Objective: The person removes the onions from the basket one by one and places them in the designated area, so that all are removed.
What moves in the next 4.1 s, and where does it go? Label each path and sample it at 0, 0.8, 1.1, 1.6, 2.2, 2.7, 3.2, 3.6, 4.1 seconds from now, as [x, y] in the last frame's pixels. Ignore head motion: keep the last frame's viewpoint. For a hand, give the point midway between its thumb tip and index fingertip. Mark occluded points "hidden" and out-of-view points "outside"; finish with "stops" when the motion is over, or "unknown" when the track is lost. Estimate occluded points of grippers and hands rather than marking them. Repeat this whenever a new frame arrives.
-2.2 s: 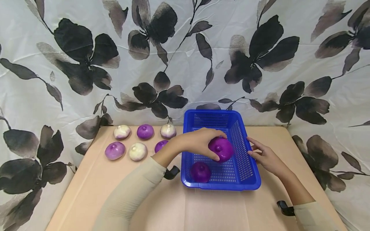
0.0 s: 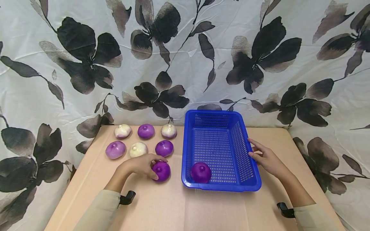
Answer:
left hand: [161, 172] [161, 171] [159, 170] [159, 160] [186, 149] [207, 157] [210, 165] [206, 168] [203, 171]

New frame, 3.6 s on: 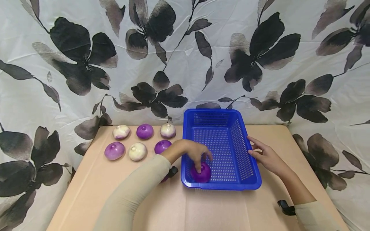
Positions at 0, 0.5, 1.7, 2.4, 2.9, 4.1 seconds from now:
dark purple onion: [201, 173] [201, 173] [206, 165] [188, 150] [163, 151] [128, 173]
left hand: [205, 168] [202, 171] [207, 164] [187, 149] [161, 150] [124, 172]

